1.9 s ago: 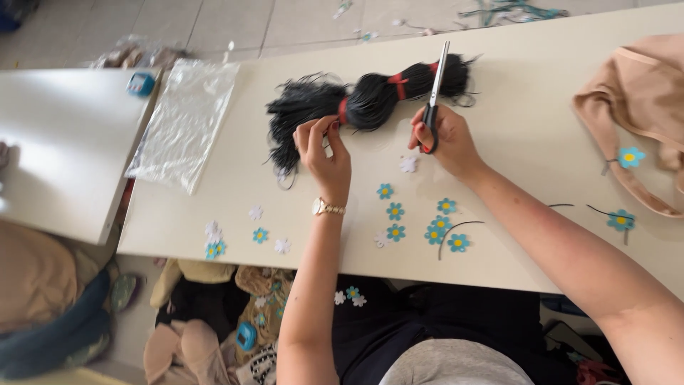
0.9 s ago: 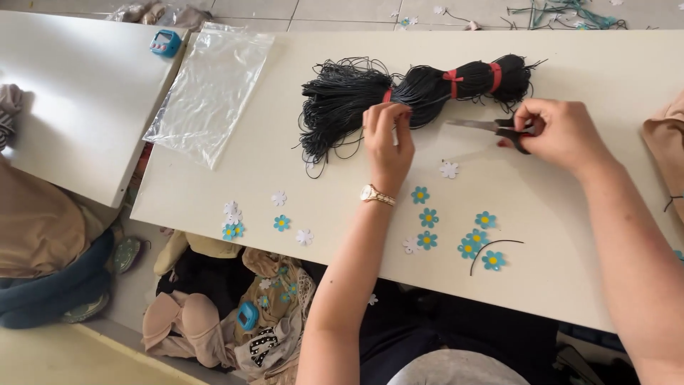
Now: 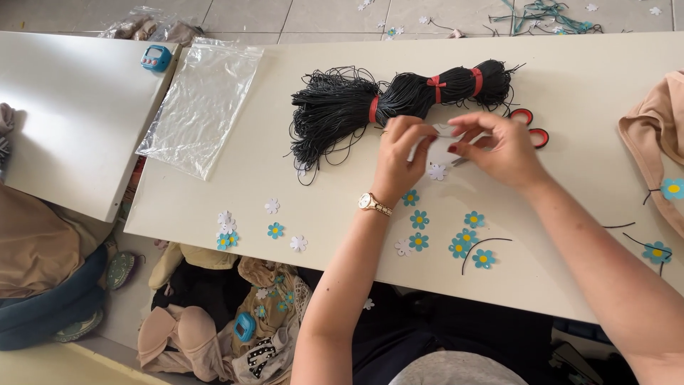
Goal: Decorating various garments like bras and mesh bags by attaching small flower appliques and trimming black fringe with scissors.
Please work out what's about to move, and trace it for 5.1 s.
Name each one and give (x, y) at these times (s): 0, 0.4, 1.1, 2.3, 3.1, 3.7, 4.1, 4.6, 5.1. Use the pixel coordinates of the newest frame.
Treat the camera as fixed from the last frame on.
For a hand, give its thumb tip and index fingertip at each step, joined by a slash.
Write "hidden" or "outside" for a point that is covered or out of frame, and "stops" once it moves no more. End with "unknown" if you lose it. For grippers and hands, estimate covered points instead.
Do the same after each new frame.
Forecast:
blue flower applique with white back: (436, 171) (436, 171) (433, 164) (423, 132) (424, 131) (426, 130) (427, 129) (428, 136) (425, 136)
short black cord piece: (442, 136) (449, 141) (464, 140) (454, 123) (451, 130) (445, 133) (448, 127) (451, 128) (449, 134)
left hand: (426, 133)/(433, 133) (442, 144)/(444, 143) (446, 169)/(435, 160) (426, 136)/(426, 126) (428, 137)/(426, 120) (429, 135)/(429, 127) (427, 132)/(428, 126) (423, 135)/(428, 123) (421, 138)/(422, 124)
right hand: (451, 146)/(454, 124) (451, 137)/(458, 137) (464, 126)/(477, 130) (455, 137)/(458, 135) (454, 136)/(458, 132) (452, 137)/(454, 135) (457, 131)/(463, 133) (459, 128)/(462, 133) (456, 133)/(458, 137)

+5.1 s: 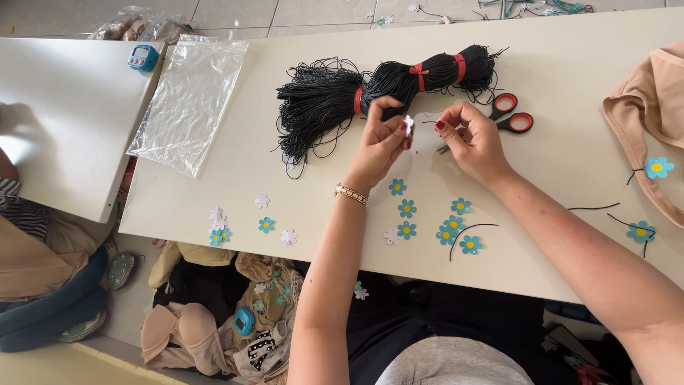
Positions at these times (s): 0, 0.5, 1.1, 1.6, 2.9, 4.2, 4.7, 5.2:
blue flower applique with white back: (408, 125) (400, 121) (404, 116) (406, 113) (419, 124) (426, 126) stops
short black cord piece: (431, 122) (430, 123) (428, 126) (427, 126) (453, 143) (444, 137) (438, 131) (430, 125)
left hand: (404, 127)/(404, 113) (406, 123)/(404, 117) (402, 118)/(400, 116) (406, 117)/(410, 103) (414, 125)/(426, 114) (423, 131)/(430, 117) (425, 132)/(433, 127) (421, 128)/(422, 123)
right hand: (438, 121)/(440, 125) (436, 123)/(439, 126) (434, 124)/(437, 128) (433, 125)/(436, 127) (441, 126)/(452, 135) (437, 127)/(442, 132) (431, 127)/(437, 129) (436, 124)/(434, 128)

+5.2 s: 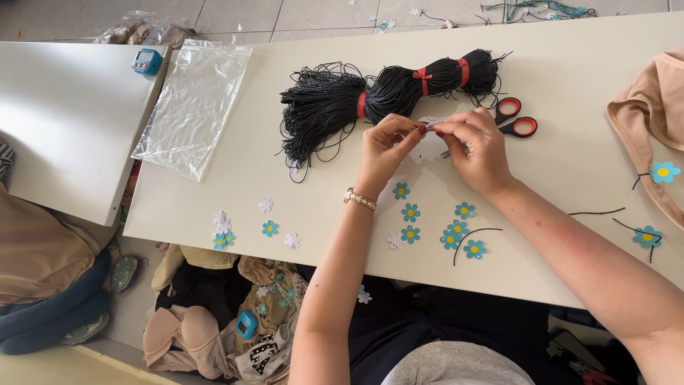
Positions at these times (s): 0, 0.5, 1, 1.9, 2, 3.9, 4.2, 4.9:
blue flower applique with white back: (429, 127) (438, 145) (432, 131) (431, 146) (435, 148) hidden hidden hidden
white mesh garment with black lettering: hidden hidden hidden hidden hidden (293, 325) (283, 329) (160, 301)
left hand: (423, 131)/(424, 126) (435, 141)/(430, 140) (429, 133)/(429, 129) (428, 139)/(410, 112) (428, 139)/(411, 110) (264, 347)/(240, 360) (243, 339)/(242, 343) (87, 338)/(73, 306)
right hand: (439, 127)/(436, 131) (447, 127)/(453, 117) (438, 133)/(445, 131) (430, 135)/(432, 130) (431, 136)/(432, 131) unknown

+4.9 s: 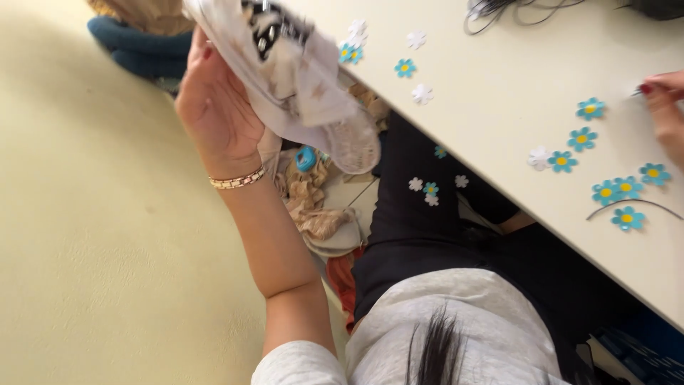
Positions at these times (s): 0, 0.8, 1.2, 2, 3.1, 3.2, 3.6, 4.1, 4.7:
white mesh garment with black lettering: (294, 70) outside outside outside outside outside outside stops

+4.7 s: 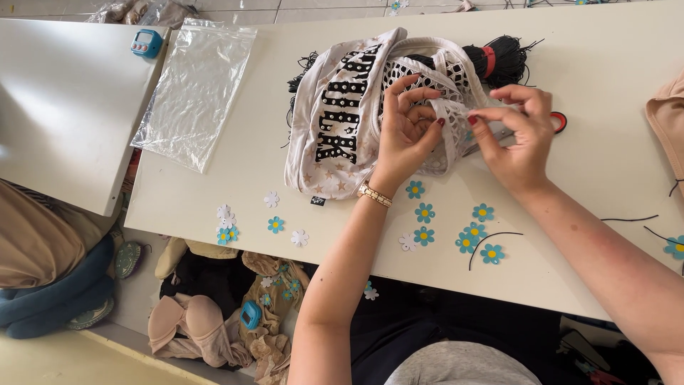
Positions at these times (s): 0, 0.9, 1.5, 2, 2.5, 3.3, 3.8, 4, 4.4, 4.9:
left hand: (441, 122)/(415, 80) (441, 123)/(419, 83) (446, 129)/(432, 87) (446, 129)/(427, 86) (450, 124)/(426, 94) (445, 132)/(434, 97) (443, 127)/(438, 96) (442, 124)/(436, 98) (436, 119)/(426, 98) (438, 122)/(431, 107)
right hand: (470, 115)/(471, 116) (464, 127)/(463, 120) (464, 127)/(461, 121) (465, 123)/(463, 119) (463, 122)/(462, 122) (459, 124)/(460, 124) (461, 127)/(462, 124) (460, 125)/(462, 121) (462, 120)/(466, 114) (478, 117)/(487, 109)

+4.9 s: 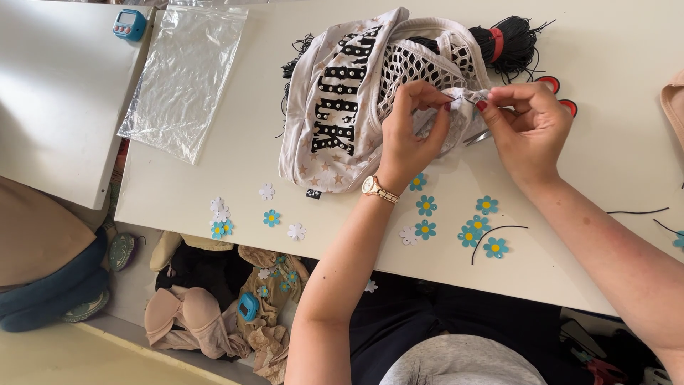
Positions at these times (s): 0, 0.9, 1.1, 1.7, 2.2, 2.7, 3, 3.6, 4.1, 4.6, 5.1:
left hand: (441, 110)/(434, 94) (443, 105)/(428, 87) (452, 109)/(429, 81) (458, 109)/(442, 79) (456, 114)/(429, 78) (459, 116)/(433, 76) (461, 120)/(440, 74) (453, 121)/(437, 75) (453, 121)/(430, 73) (454, 122)/(436, 74) (457, 121)/(438, 79)
right hand: (483, 104)/(493, 96) (465, 112)/(477, 104) (464, 116)/(480, 107) (473, 104)/(476, 100) (470, 113)/(463, 105) (468, 110)/(467, 111) (468, 111)/(466, 115) (477, 113)/(469, 117) (468, 114)/(467, 112) stops

